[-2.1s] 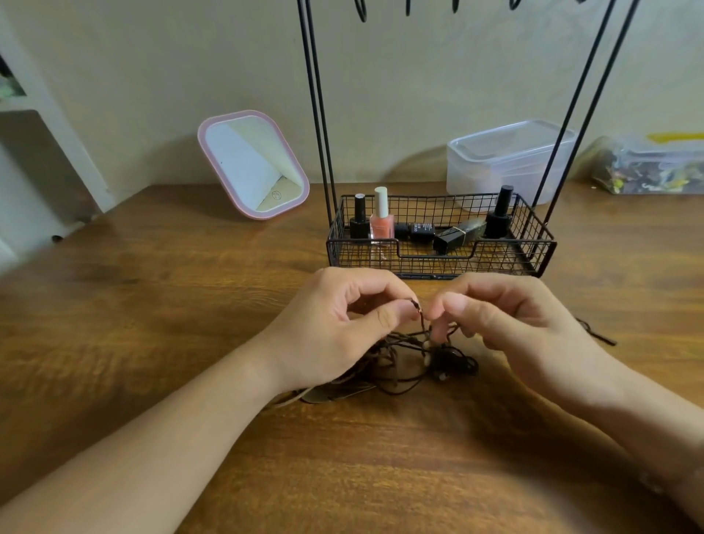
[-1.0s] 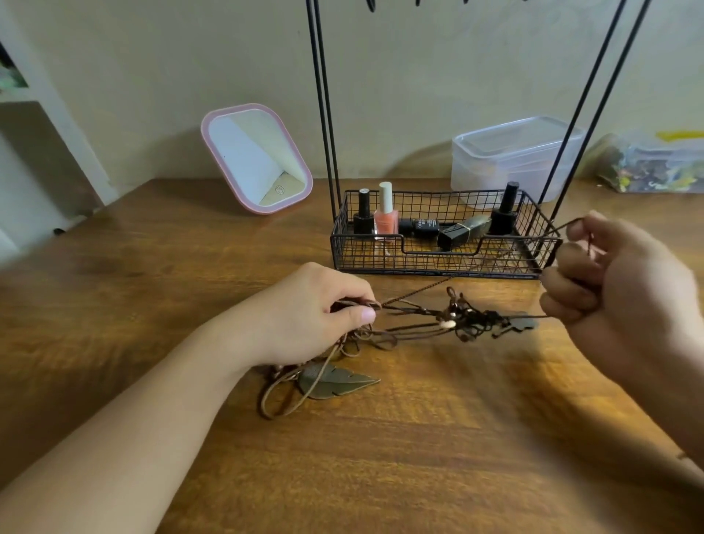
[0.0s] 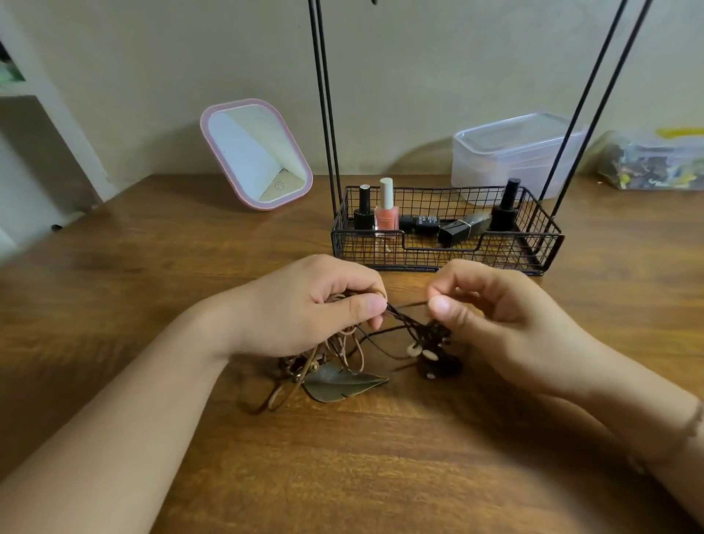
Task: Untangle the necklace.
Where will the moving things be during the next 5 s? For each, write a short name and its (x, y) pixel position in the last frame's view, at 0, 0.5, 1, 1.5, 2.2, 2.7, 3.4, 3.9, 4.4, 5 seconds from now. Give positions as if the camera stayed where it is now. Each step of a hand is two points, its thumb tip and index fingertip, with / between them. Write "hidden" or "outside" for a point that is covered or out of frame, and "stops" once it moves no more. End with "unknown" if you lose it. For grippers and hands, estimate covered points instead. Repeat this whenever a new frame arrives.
tangled bunch of necklaces: (368, 344) (377, 338) (365, 322) (402, 322) (416, 320) (375, 317) (376, 333) (371, 325) (389, 327) (421, 328)
left hand: (387, 300)/(381, 329) (368, 348)/(391, 306) (329, 283)/(334, 299) (392, 304)/(406, 296) (410, 298)/(391, 333) (363, 258)/(360, 280) (319, 206)/(357, 228) (297, 207)/(310, 225) (322, 280)/(323, 287) (426, 288)/(422, 296)
right hand: (424, 302)/(427, 318) (475, 264)/(471, 277) (473, 297)/(466, 293) (462, 338)/(467, 324) (479, 267)/(483, 301) (488, 322)/(476, 289) (610, 198)/(586, 224) (652, 156)/(630, 196) (597, 250)/(638, 277) (429, 296)/(425, 286)

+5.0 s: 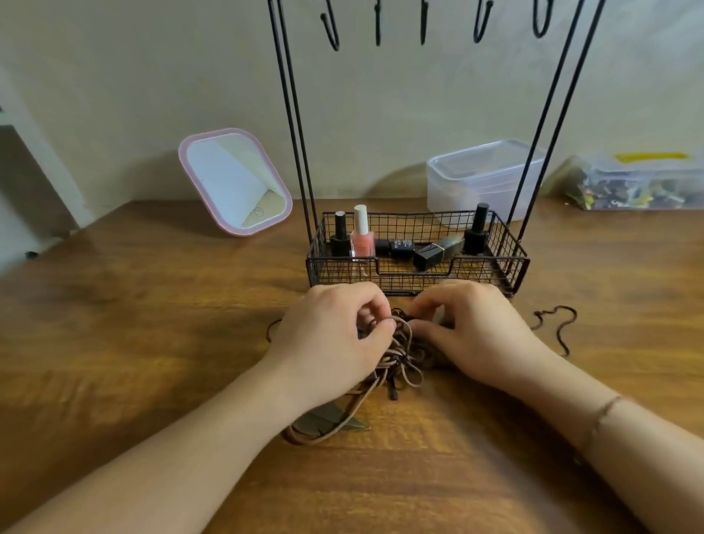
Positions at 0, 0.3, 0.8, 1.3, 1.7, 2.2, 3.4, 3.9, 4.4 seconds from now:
tangled bunch of necklaces: (394, 355) (396, 355) (390, 364) (382, 358) (375, 352) (384, 358) (387, 363) (389, 358) (384, 364)
left hand: (397, 315)/(393, 324) (406, 301)/(399, 337) (397, 331)/(405, 307) (386, 301)/(393, 326) (348, 272)/(364, 283) (374, 292)/(389, 297) (394, 309)/(398, 315) (377, 330)/(395, 294) (402, 321)/(401, 317)
right hand: (402, 322)/(399, 311) (415, 310)/(420, 314) (449, 270)/(464, 270) (419, 306)/(412, 320) (460, 275)/(427, 300) (429, 327)/(422, 294) (421, 319)/(421, 317) (451, 291)/(441, 287) (452, 281)/(447, 266)

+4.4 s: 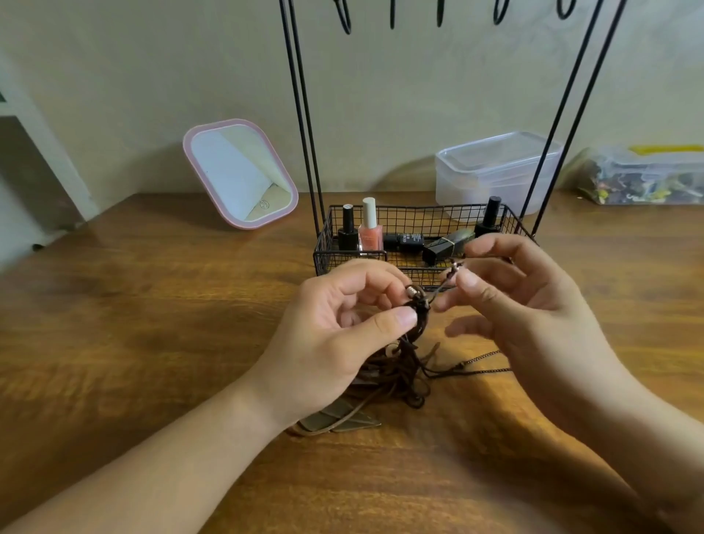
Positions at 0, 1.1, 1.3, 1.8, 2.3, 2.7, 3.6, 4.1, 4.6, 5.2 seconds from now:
tangled bunch of necklaces: (396, 361) (389, 357) (390, 356) (389, 356) (399, 360) (393, 366) (422, 374) (419, 370) (390, 357) (377, 362)
left hand: (415, 318)/(414, 313) (387, 303)/(393, 296) (374, 296)/(379, 289) (362, 283)/(369, 290) (409, 318)/(410, 314) (396, 302)/(401, 305) (427, 347)/(427, 342) (414, 329)/(411, 330) (381, 296)/(377, 310) (373, 289)/(379, 286)
right hand: (468, 276)/(462, 261) (449, 301)/(447, 277) (443, 306)/(427, 306) (452, 283)/(448, 321) (455, 309)/(489, 312) (448, 313)/(433, 285) (434, 332)/(436, 319) (424, 331)/(426, 322) (478, 271)/(452, 298) (466, 269)/(458, 301)

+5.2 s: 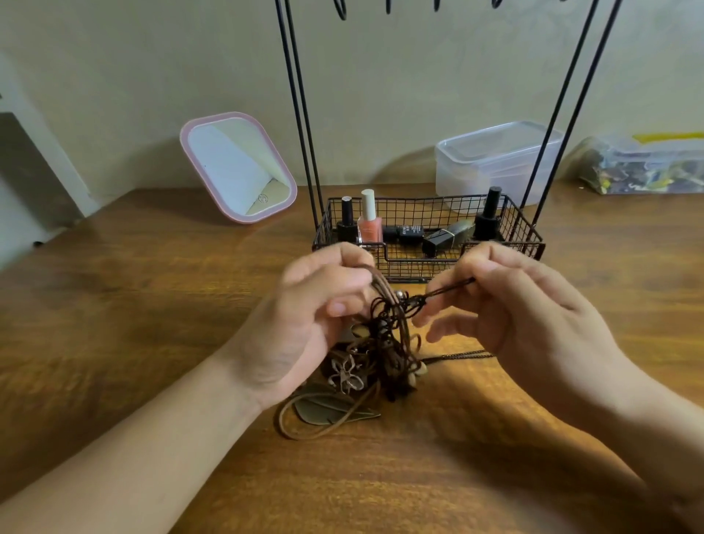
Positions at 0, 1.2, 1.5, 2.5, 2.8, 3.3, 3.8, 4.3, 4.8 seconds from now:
tangled bunch of necklaces: (376, 352) (359, 366) (370, 382) (417, 325) (434, 320) (453, 317) (453, 330) (455, 320) (450, 309)
left hand: (371, 279)/(377, 277) (335, 230)/(367, 216) (375, 254)/(402, 258) (309, 245)/(299, 220) (352, 268)/(341, 245) (423, 330)/(420, 301) (406, 325)/(424, 339) (443, 334)/(395, 329) (453, 328)/(426, 320)
right hand: (465, 258)/(456, 291) (409, 386)/(408, 393) (392, 321)/(391, 344) (474, 259)/(466, 286) (486, 249)/(458, 259) (491, 248)/(456, 261) (492, 245)/(467, 264) (501, 241)/(469, 246) (514, 237)/(475, 239)

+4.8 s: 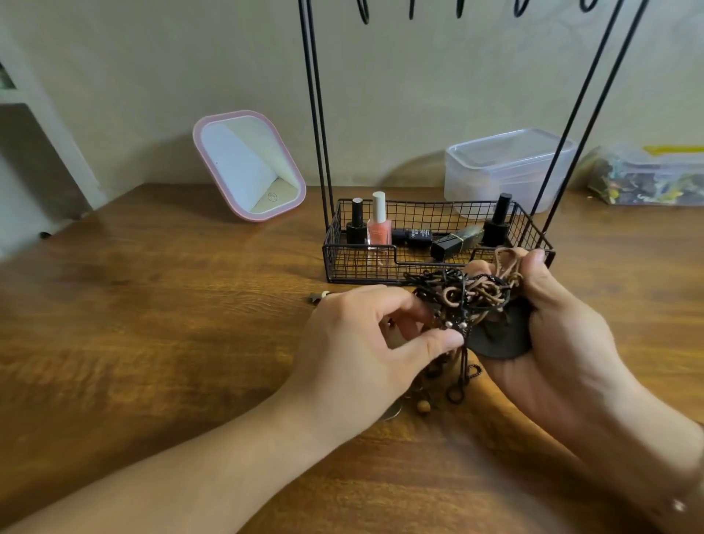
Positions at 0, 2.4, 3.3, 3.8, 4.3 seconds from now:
tangled bunch of necklaces: (462, 314) hidden (422, 323) (473, 326) (448, 331)

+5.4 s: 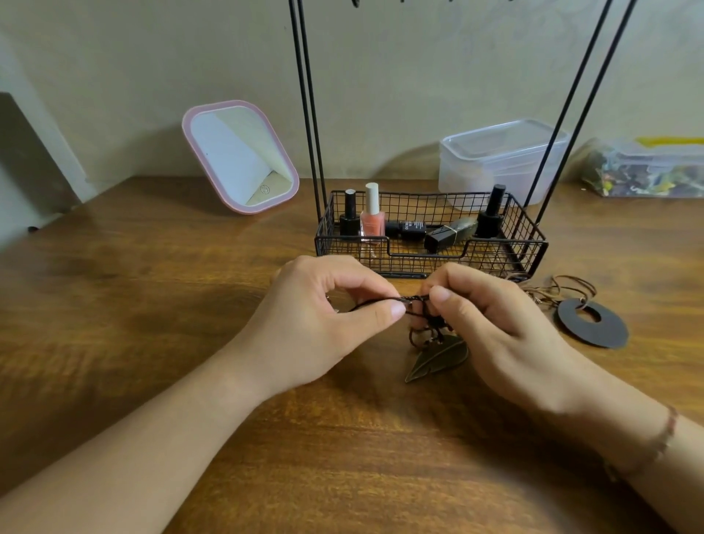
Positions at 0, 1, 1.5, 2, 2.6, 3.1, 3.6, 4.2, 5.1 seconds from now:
tangled bunch of necklaces: (435, 330) (427, 330) (423, 335) (419, 344) (425, 336) (420, 339) (443, 328) (432, 342) (430, 350)
left hand: (404, 304)/(408, 305) (413, 309)/(407, 317) (407, 296)/(402, 302) (411, 318)/(409, 319) (410, 313)/(403, 313) (394, 303)/(389, 309) (383, 302)/(391, 308) (392, 303)/(391, 346) (416, 314)/(416, 317)
right hand: (429, 289)/(418, 315) (427, 290)/(419, 304) (455, 254)/(420, 276) (419, 316)/(407, 325) (433, 276)/(414, 295) (418, 314)/(400, 312) (490, 241)/(493, 246) (485, 242)/(480, 254) (476, 246)/(464, 258)

